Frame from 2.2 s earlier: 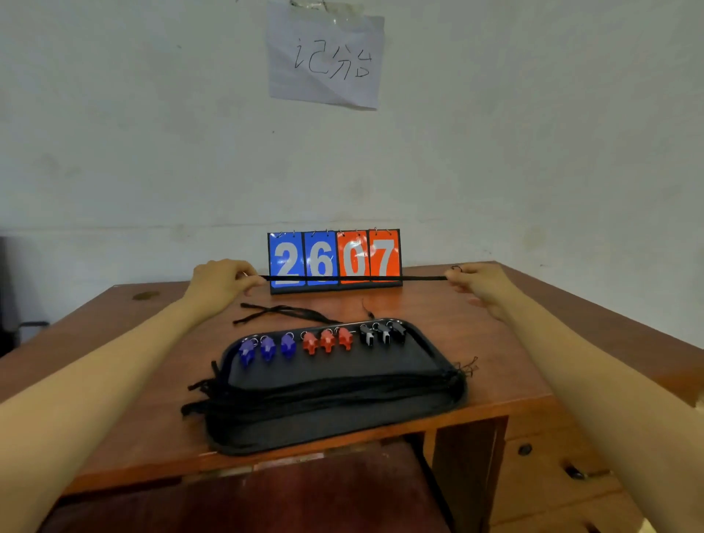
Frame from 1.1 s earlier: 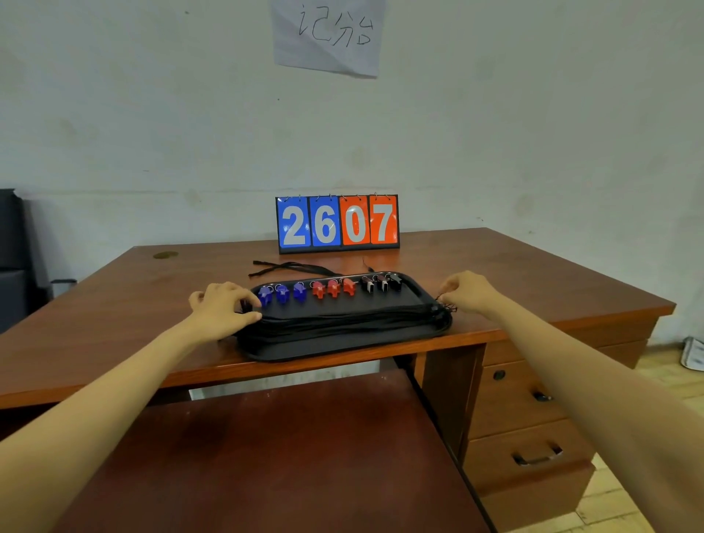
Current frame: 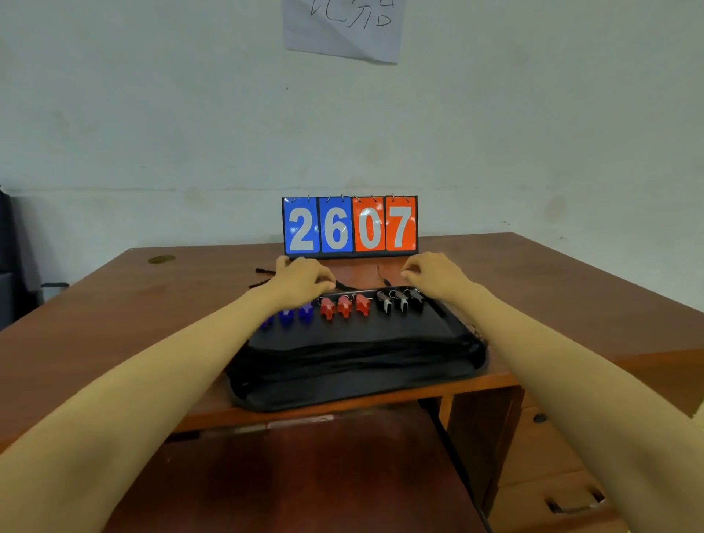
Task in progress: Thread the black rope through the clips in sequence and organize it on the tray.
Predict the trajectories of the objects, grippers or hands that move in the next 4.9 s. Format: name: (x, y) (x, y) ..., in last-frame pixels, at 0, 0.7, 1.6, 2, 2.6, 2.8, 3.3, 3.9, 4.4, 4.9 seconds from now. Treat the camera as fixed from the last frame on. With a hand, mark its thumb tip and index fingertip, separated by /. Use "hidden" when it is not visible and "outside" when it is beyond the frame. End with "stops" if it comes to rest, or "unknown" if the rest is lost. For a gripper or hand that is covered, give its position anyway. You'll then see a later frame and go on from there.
black rope lanyard: (345, 287) (351, 270) (351, 181) (361, 233) (357, 345) (359, 353) (362, 360) hidden hidden hidden
black rope lanyard: (289, 280) (289, 280) (289, 280) (289, 280) (289, 280) (289, 280) (289, 280) (289, 280) (327, 272) (333, 235)
left hand: (335, 279)/(335, 281) (349, 269)/(341, 263) (293, 187)/(299, 194) (259, 235)/(265, 234) (251, 329)/(248, 335) (252, 331)/(250, 338) (295, 335)/(298, 333) (313, 271)/(318, 266) (323, 272)/(320, 273) (304, 237)/(308, 240)
right hand: (402, 270)/(403, 273) (384, 251)/(383, 251) (458, 183)/(454, 177) (486, 220)/(481, 217) (483, 324)/(475, 321) (485, 325)/(477, 320) (448, 329)/(440, 331) (399, 267)/(399, 262) (332, 275)/(341, 284) (375, 231)/(371, 235)

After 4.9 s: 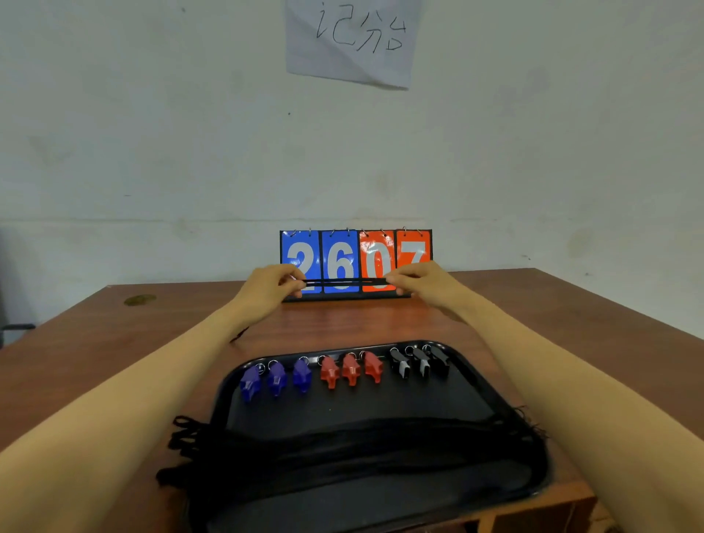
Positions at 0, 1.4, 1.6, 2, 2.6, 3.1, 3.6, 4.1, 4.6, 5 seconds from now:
black rope lanyard: (336, 281) (358, 430) (357, 439) (367, 459) (368, 464) (370, 459) hidden hidden hidden hidden
left hand: (301, 281)/(305, 285) (198, 412)/(198, 412) (195, 426)/(201, 425) (220, 432)/(215, 404) (239, 454)/(239, 460) (234, 432)/(234, 445) (259, 459)/(250, 394) (251, 476)/(255, 446) (250, 476)/(242, 452) (219, 396)/(207, 398)
right hand: (387, 276)/(382, 279) (516, 371)/(510, 381) (516, 380)/(510, 386) (518, 398)/(512, 399) (498, 415)/(491, 411) (497, 402)/(493, 408) (481, 443)/(465, 401) (492, 437)/(468, 416) (493, 436)/(471, 414) (489, 376)/(486, 371)

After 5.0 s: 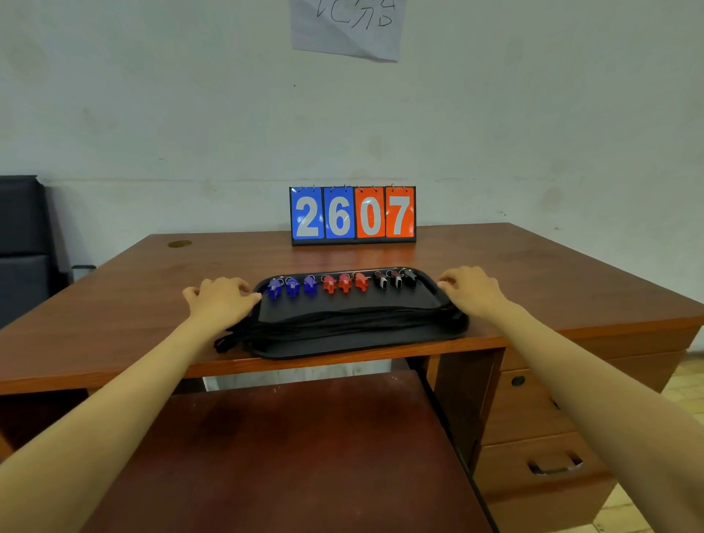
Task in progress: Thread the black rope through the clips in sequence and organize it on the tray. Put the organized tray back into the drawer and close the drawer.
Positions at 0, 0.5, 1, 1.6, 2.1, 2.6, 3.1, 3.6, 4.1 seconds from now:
black tray with whistles and ropes: (354, 312) (354, 313) (329, 302) (298, 439) (303, 494) (297, 497) (279, 526) stops
wooden pull-out drawer: (295, 459) (295, 459) (295, 459) (295, 459) (295, 459) (295, 459) (295, 459) outside (266, 456)
left hand: (259, 287)/(249, 292) (255, 298)/(253, 299) (215, 285)/(213, 283) (141, 407)/(141, 397) (157, 463)/(157, 449) (163, 464)/(157, 452) outside outside (298, 474)/(285, 469)
right hand: (438, 280)/(439, 280) (439, 293)/(434, 294) (435, 279)/(431, 277) (437, 386)/(436, 365) (435, 438)/(435, 415) (421, 443)/(425, 420) (341, 514)/(369, 465) outside/(340, 531) (337, 469)/(339, 448)

